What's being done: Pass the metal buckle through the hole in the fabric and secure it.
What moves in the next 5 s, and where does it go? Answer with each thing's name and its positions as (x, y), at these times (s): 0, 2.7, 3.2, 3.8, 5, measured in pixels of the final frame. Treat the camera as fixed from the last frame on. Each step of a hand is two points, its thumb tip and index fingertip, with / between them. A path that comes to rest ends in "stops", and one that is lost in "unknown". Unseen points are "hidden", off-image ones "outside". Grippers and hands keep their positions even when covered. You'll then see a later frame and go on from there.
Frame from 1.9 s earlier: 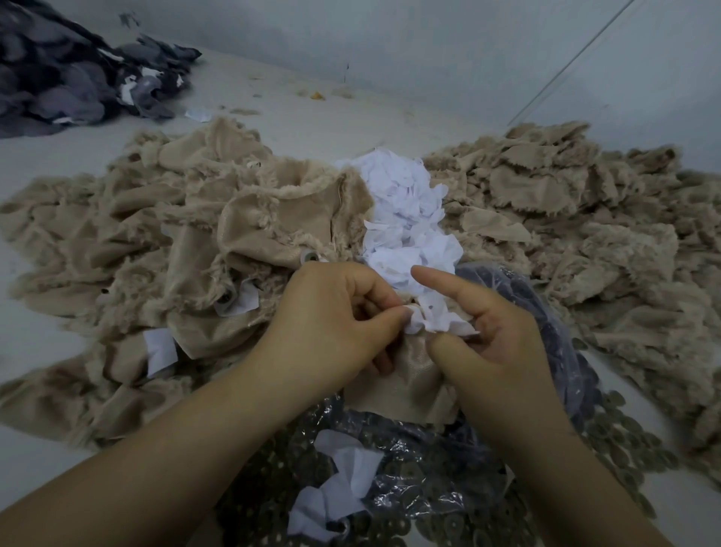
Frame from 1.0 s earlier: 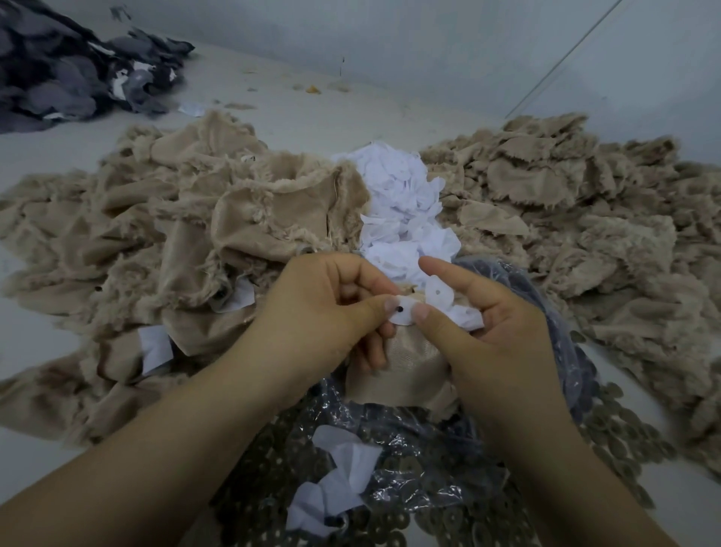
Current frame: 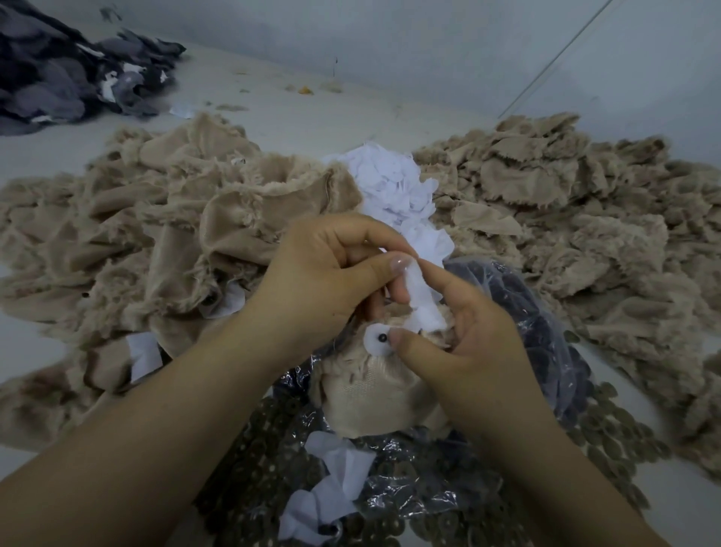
tan plush fabric piece: (377, 383) (299, 396) (297, 397) (308, 429) (291, 431)
white fabric strip with holes: (415, 307) (328, 358) (321, 367) (333, 392) hidden
left hand: (399, 258)/(408, 259) (274, 351)/(301, 345) (264, 360)/(289, 345) (292, 390)/(305, 375) (292, 381)/(303, 356)
right hand: (384, 327)/(402, 256) (357, 428)/(340, 423) (285, 455)/(303, 443) (342, 352)/(335, 341) (296, 381)/(295, 356)

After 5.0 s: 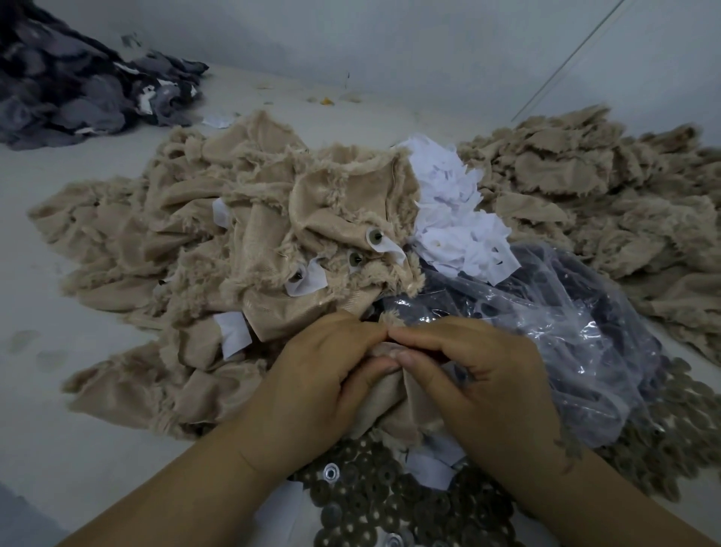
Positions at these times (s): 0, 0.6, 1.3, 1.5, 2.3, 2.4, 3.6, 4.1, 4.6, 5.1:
tan plush fabric piece: (394, 397) (401, 398) (423, 395) (420, 394) (428, 371) (433, 375) (437, 376) (441, 359) stops
white fabric strip with holes: hidden hidden (441, 345) (447, 370) (420, 419) (419, 414) (449, 394) (431, 372) (424, 383) (422, 378)
metal buckle washer: hidden hidden (407, 342) (420, 372) hidden hidden hidden hidden hidden hidden
left hand: (390, 349)/(391, 328) (387, 347)/(382, 340) (388, 342)/(386, 319) (399, 351)/(410, 329) (410, 361)/(414, 354) (409, 368)/(420, 351) (443, 345)/(451, 335) (422, 315)/(417, 312) (427, 324)/(418, 331) (417, 321)/(410, 332)
right hand: (399, 346)/(393, 324) (406, 351)/(395, 337) (435, 303)/(404, 348) (433, 323)/(389, 337) (420, 316)/(380, 337) (415, 322)/(379, 335) (441, 314)/(399, 317) (444, 313)/(395, 313) (444, 309)/(389, 320) (440, 312)/(395, 320)

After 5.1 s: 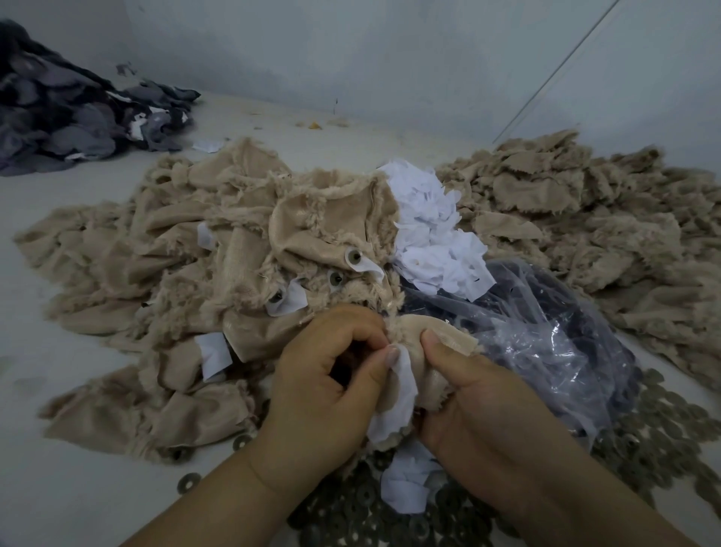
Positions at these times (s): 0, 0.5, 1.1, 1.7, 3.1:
tan plush fabric piece: (417, 372) (412, 377) (403, 382) (401, 382) (407, 378)
white fabric strip with holes: (398, 395) (392, 387) (391, 407) (392, 410) (404, 410)
left hand: (391, 339)/(385, 350) (397, 337)/(392, 345) (378, 327)/(381, 356) (369, 326)/(376, 352) (384, 335)/(386, 328)
right hand: (416, 330)/(374, 338) (402, 328)/(373, 347) (412, 344)/(386, 338) (405, 341)/(368, 329) (407, 336)/(375, 328)

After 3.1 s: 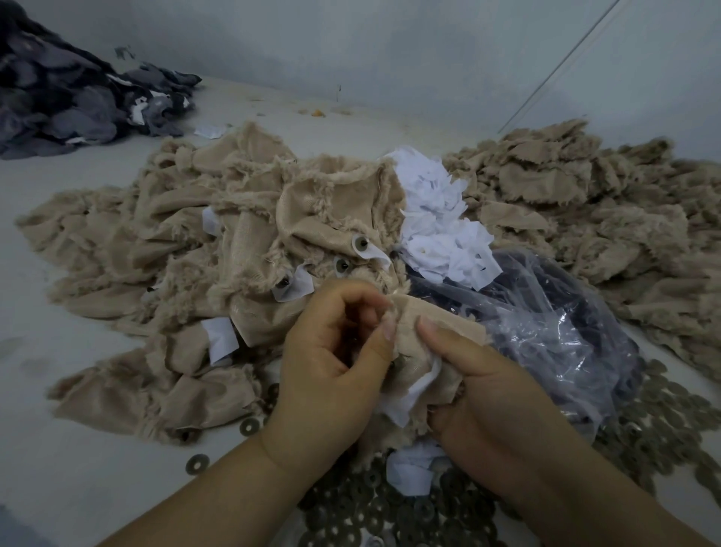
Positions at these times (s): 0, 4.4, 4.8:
white fabric strip with holes: (411, 395) (381, 353) (382, 348)
left hand: (392, 320)/(394, 313) (385, 303)/(384, 323) (391, 310)/(387, 326)
right hand: (415, 321)/(382, 315) (437, 363)/(424, 350) (411, 362)/(394, 355)

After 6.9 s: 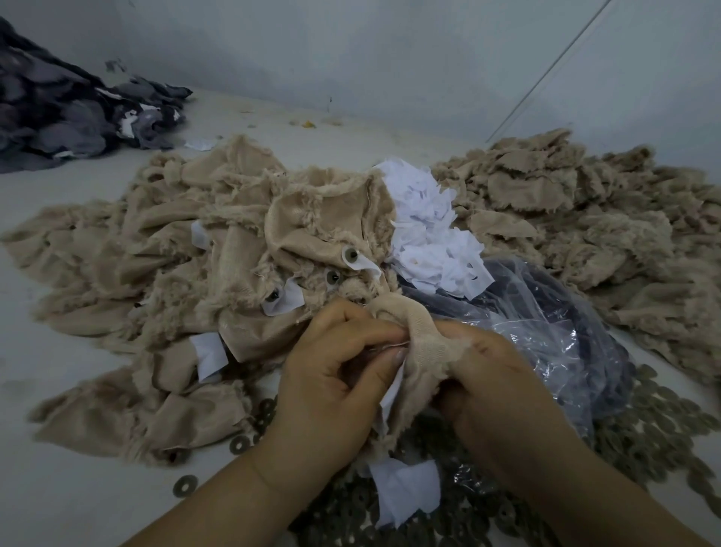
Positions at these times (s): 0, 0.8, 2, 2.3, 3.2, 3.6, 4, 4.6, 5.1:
tan plush fabric piece: (415, 363) (411, 373) (416, 373) (415, 375) (404, 383) (404, 371) (404, 368) (411, 370) (414, 369)
white fabric strip with holes: (393, 386) (401, 379) (413, 396) (428, 403) (417, 412) (402, 397) (399, 399) (410, 407) (405, 409)
left hand: (401, 343)/(410, 332) (398, 335)/(384, 356) (405, 342)/(409, 336) (398, 353)/(418, 346) (392, 337)/(383, 362) (379, 327)/(380, 348) (382, 329)/(384, 348) (394, 340)/(390, 356) (396, 340)/(390, 357)
right hand: (412, 361)/(402, 352) (417, 329)/(387, 336) (410, 328)/(372, 332) (415, 324)/(370, 331) (399, 341)/(357, 347) (427, 387)/(367, 336) (408, 367)/(384, 327) (411, 367)/(394, 334) (416, 371)/(400, 342)

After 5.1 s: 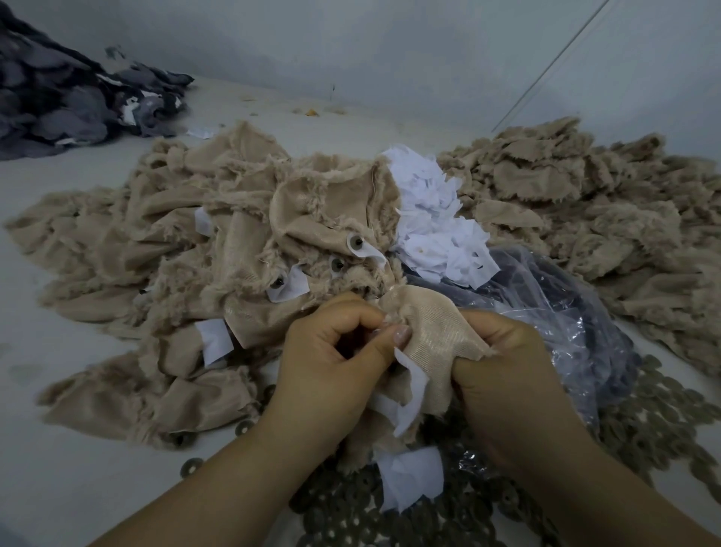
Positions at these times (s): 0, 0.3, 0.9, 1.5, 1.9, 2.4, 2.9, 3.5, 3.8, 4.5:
white fabric strip with holes: (410, 395) (408, 392) (432, 399) (429, 403) (435, 403) (431, 401) (428, 399) (431, 405) (430, 407) (428, 401)
left hand: (402, 326)/(395, 343) (401, 327)/(389, 342) (393, 326)/(402, 341) (396, 324)/(398, 346) (408, 335)/(401, 359) (409, 331)/(415, 329) (413, 342)/(416, 334) (407, 340)/(416, 337) (408, 339)/(415, 337) (403, 329)/(395, 339)
right hand: (421, 358)/(406, 328) (437, 331)/(416, 350) (418, 328)/(397, 324) (418, 334)/(404, 331) (421, 326)/(411, 328) (417, 326)/(418, 347) (416, 334)/(424, 361) (415, 324)/(416, 332) (414, 331)/(416, 355) (417, 330)/(396, 320)

